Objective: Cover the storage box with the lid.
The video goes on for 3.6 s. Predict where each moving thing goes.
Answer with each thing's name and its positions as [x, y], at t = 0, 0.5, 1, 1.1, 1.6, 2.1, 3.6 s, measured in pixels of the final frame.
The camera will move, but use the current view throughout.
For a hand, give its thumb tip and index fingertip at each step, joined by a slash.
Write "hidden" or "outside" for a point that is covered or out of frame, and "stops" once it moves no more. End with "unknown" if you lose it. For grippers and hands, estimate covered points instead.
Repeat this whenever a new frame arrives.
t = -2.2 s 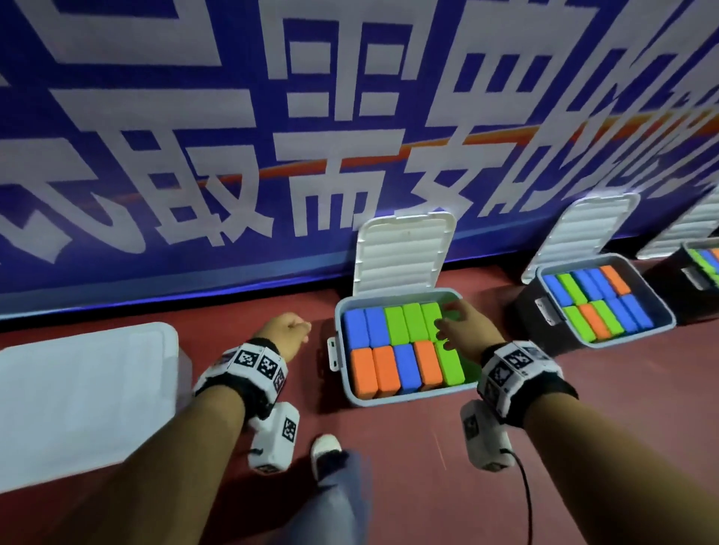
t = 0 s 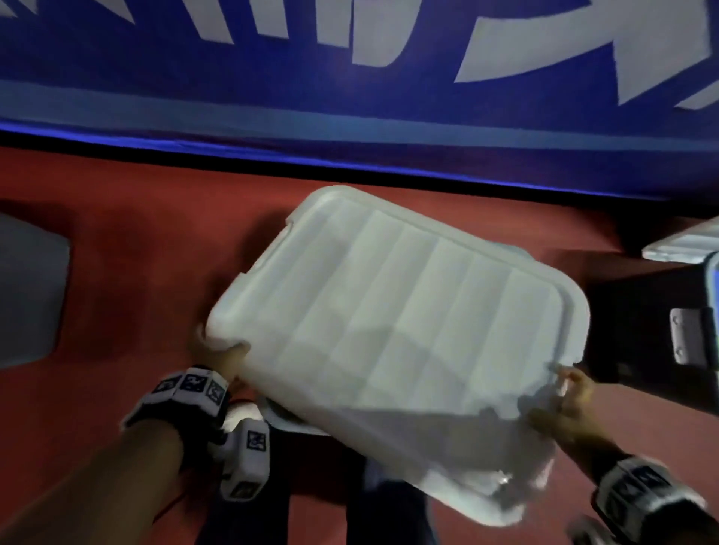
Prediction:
white ribbed plastic lid: [402, 343] [406, 317] [401, 331] [402, 332] [399, 330] [387, 334] [343, 306]
left hand: [261, 321]/[212, 324] [269, 364]/[242, 335] [271, 385]/[246, 361] [285, 382]/[264, 358] [283, 309]/[270, 327] [282, 331]/[259, 314] outside
right hand: [526, 416]/[547, 375] [514, 334]/[530, 319] [527, 354]/[531, 342] [526, 357]/[529, 349] [537, 335]/[531, 355] [529, 355]/[545, 342] outside

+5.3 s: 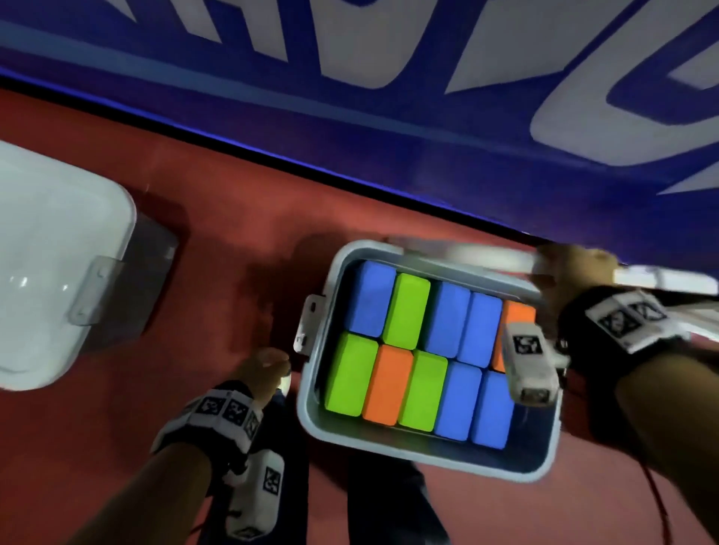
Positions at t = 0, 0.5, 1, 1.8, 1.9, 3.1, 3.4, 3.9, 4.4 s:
white ribbed plastic lid: hidden [439, 360] [435, 349] [420, 351] [422, 355] [439, 355] stops
white ribbed plastic lid: [699, 319] [699, 319] [699, 319] [699, 319] [699, 319] [699, 319] [699, 319] outside outside
left hand: [287, 364]/[289, 364] [329, 333]/[289, 324] [309, 358]/[303, 337] [320, 352]/[299, 343] [317, 348]/[292, 327] outside outside outside/[718, 409] outside

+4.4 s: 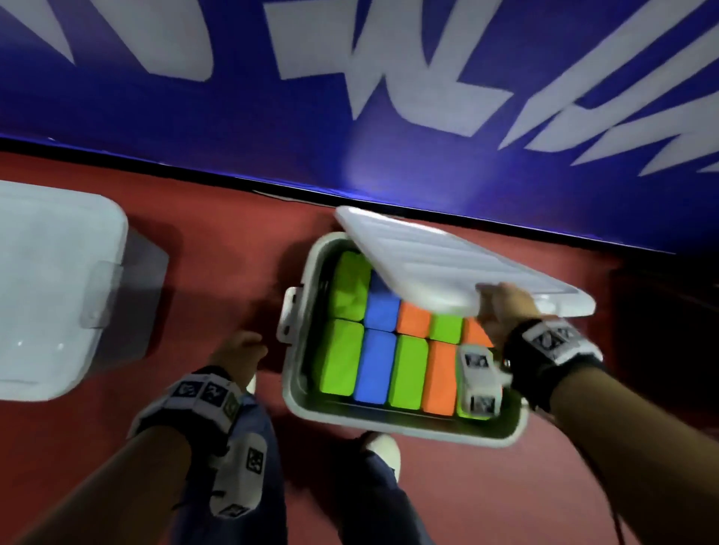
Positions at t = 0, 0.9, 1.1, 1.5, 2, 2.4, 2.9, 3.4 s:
white ribbed plastic lid: [455, 267] [386, 385] [388, 370] [395, 344] [404, 355] [403, 339] [410, 334] [403, 335]
left hand: [266, 350]/[257, 345] [304, 354]/[282, 321] [293, 346]/[287, 317] [298, 317]/[299, 278] [308, 326]/[314, 290] [306, 304]/[295, 285] [314, 302]/[296, 316] [303, 306]/[285, 299]
right hand: [483, 284]/[483, 273] [509, 406]/[502, 360] [513, 386]/[518, 343] [507, 350]/[521, 337] [531, 359]/[536, 351] [520, 343]/[528, 346] [515, 338]/[510, 363] [525, 342]/[531, 357]

